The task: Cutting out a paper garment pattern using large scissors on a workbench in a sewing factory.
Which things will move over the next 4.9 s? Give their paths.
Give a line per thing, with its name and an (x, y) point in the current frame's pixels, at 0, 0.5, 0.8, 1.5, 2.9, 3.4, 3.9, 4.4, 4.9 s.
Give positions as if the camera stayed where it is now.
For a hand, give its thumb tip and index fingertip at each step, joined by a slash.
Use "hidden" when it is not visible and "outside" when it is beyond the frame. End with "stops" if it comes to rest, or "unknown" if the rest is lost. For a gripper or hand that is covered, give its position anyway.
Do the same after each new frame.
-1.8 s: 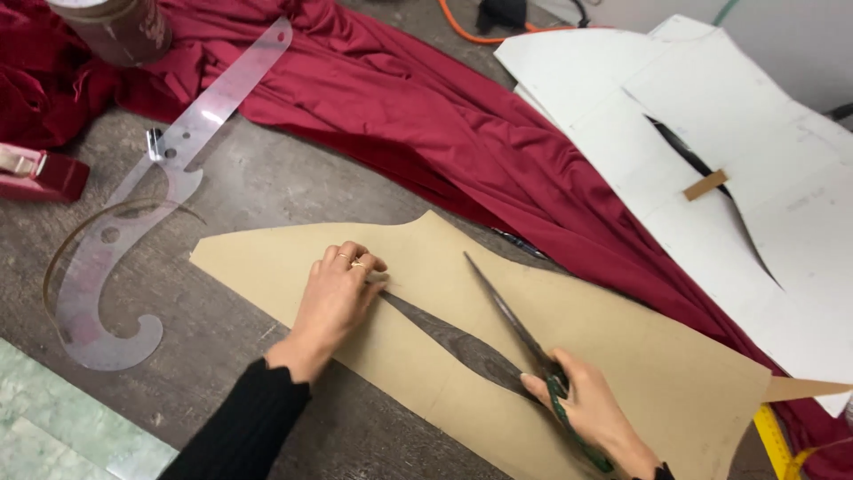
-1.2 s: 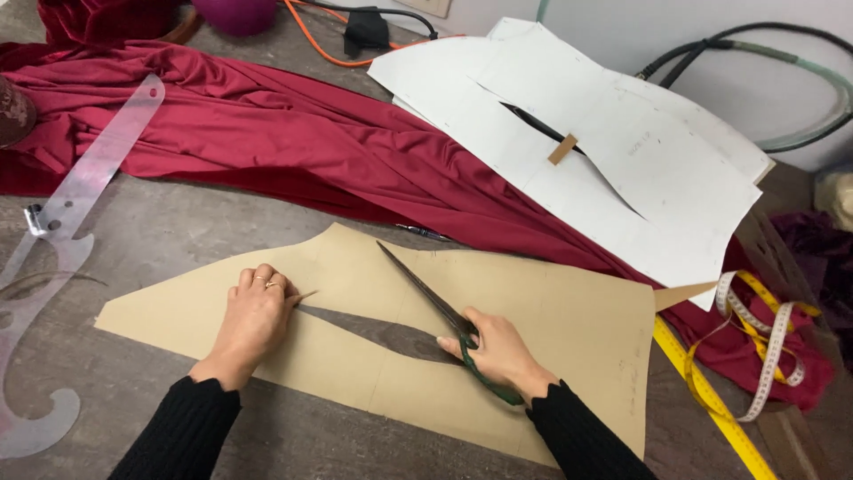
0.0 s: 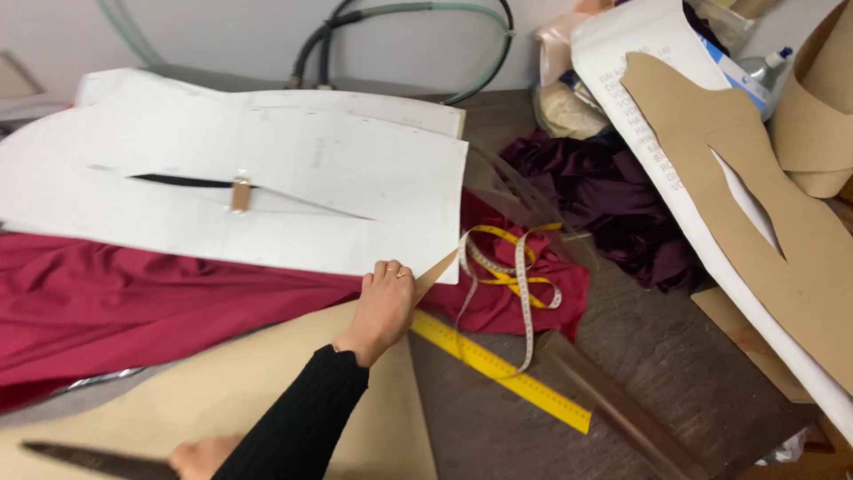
large green-handled scissors: outside outside (160, 470) outside (393, 461) stops
narrow tapered brown paper offcut: (435, 273) (513, 258) (497, 304) (467, 394) (467, 394) (467, 394) (468, 396) (457, 380) (404, 400)
large brown paper pattern with dart opening: (173, 413) (173, 413) (173, 413) outside outside stops
left hand: (415, 297)/(405, 288) (492, 225)/(492, 226) (512, 318)/(500, 298) outside unknown

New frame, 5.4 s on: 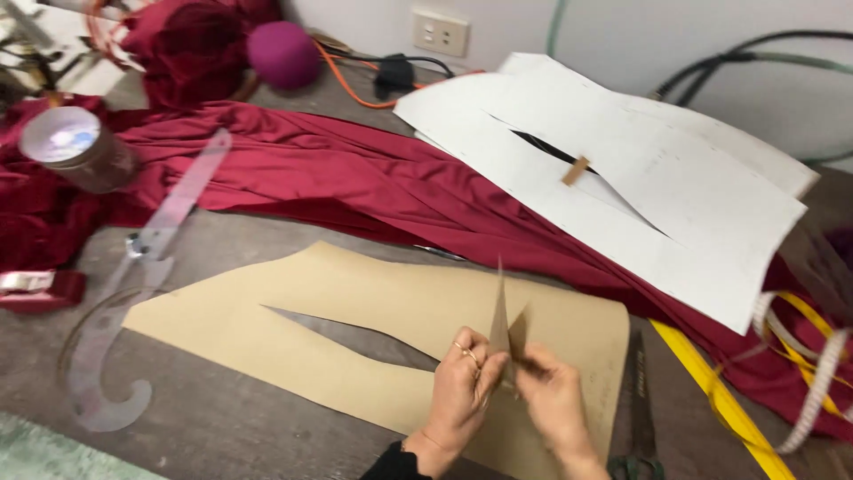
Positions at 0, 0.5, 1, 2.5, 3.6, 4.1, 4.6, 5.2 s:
narrow tapered brown paper offcut: (503, 327) (480, 327) (461, 316) (111, 362) outside outside outside outside
left hand: (504, 355)/(493, 369) (472, 335)/(464, 366) (448, 319)/(441, 351) (110, 371)/(120, 380) outside outside outside outside
right hand: (505, 362)/(507, 366) (473, 375)/(477, 377) (475, 357)/(467, 348) (91, 383)/(101, 385) outside outside outside outside

